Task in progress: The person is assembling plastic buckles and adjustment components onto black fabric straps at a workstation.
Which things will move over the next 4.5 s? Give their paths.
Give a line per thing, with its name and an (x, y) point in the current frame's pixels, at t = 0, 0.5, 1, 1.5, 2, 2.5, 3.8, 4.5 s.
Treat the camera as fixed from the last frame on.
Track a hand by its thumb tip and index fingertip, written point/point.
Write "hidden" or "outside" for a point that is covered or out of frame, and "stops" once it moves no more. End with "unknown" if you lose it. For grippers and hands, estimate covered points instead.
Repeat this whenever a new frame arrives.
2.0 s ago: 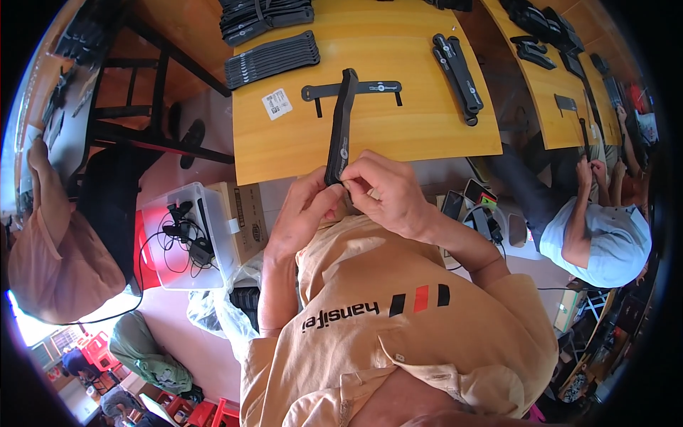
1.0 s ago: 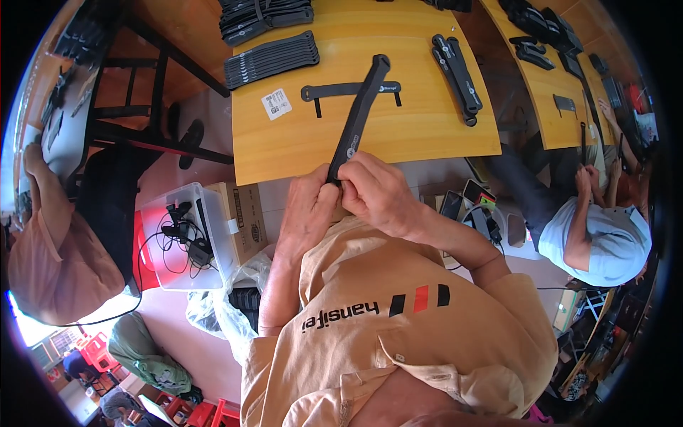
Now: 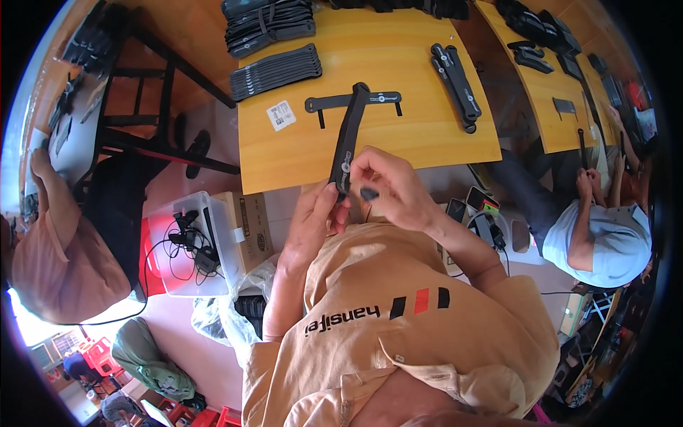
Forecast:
bundle of black straps: (348, 139) (373, 161) (344, 173) (340, 173) (323, 160) (355, 166) (280, 157) (277, 148)
black strap with white logo: hidden (399, 139) (381, 160) (363, 181) (355, 169) (383, 130) (438, 129) (363, 135)
left hand: (334, 183)/(349, 202) (332, 210)/(344, 226) (331, 174)/(365, 167) (334, 167)/(354, 166) (330, 152)/(347, 151) (342, 184)/(362, 194) (280, 155)/(265, 150) (324, 142)/(323, 144)
right hand: (355, 187)/(360, 182) (412, 130)/(405, 129) (366, 177)/(364, 175) (368, 164)/(364, 163) (358, 155)/(360, 154) (413, 91)/(403, 89) (469, 131)/(456, 124) (411, 128)/(409, 126)

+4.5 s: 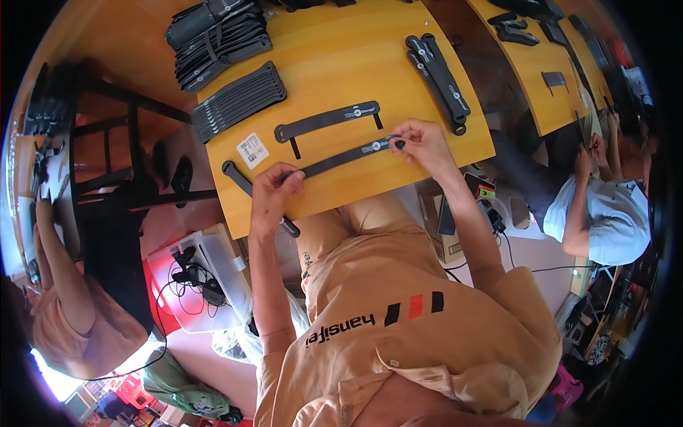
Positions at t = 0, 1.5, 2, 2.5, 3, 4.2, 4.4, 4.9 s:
black strap with white logo: (344, 158) (332, 125) stops
left hand: (303, 174)/(302, 175) (283, 137)/(278, 142) stops
right hand: (395, 141)/(393, 138) (380, 115)/(380, 112) stops

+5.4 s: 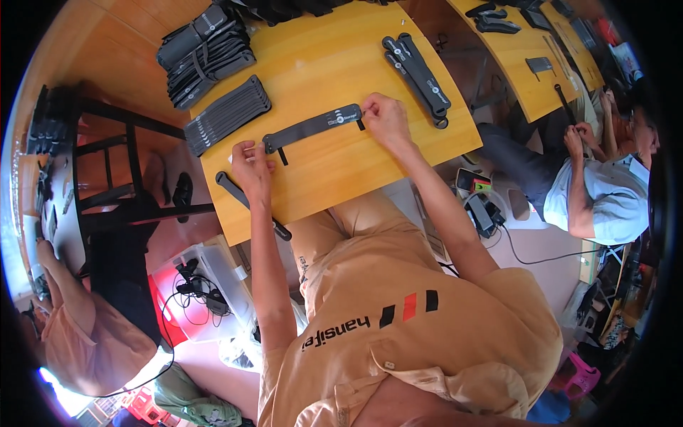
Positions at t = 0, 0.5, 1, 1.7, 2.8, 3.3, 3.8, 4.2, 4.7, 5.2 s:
bundle of black straps: (246, 202) (246, 202) (246, 202) (256, 208) (268, 193) (274, 217) (281, 199) (288, 194) (277, 197) (282, 192)
left hand: (262, 145)/(256, 147) (309, 162)/(282, 133) (217, 203)/(217, 192) (286, 221)/(294, 210) (309, 215)/(311, 204) (314, 239)/(312, 257) (306, 248)/(315, 255) (303, 249)/(319, 252) (304, 248)/(314, 254) (301, 244)/(307, 245)
right hand: (369, 110)/(368, 108) (340, 147)/(341, 115) (318, 202)/(307, 171) (316, 233)/(304, 221) (335, 228)/(332, 226) (328, 239)/(322, 239) (315, 240)/(315, 239) (316, 248)/(314, 248) stops

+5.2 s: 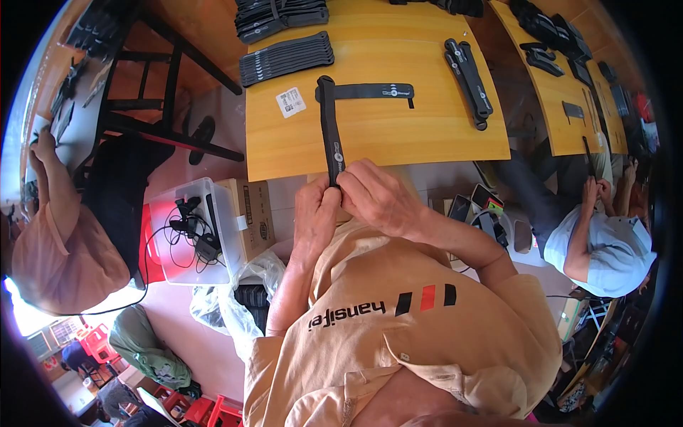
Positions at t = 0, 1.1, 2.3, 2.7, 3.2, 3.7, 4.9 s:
bundle of black straps: (330, 132) (347, 157) (281, 149) (282, 143) stops
black strap with white logo: hidden hidden (448, 153) (428, 175) (379, 134) (367, 105) (367, 104)
left hand: (333, 189)/(335, 194) (339, 185)/(345, 209) (295, 180)/(314, 188) (353, 168)/(343, 145) (337, 144)/(337, 148) (320, 107)/(317, 111) (321, 103)/(314, 108)
right hand: (347, 192)/(351, 189) (349, 193)/(356, 188) (483, 140)/(480, 140) (449, 166)/(442, 160) (431, 127)/(427, 120) (412, 104)/(411, 103) (413, 104)/(413, 103)

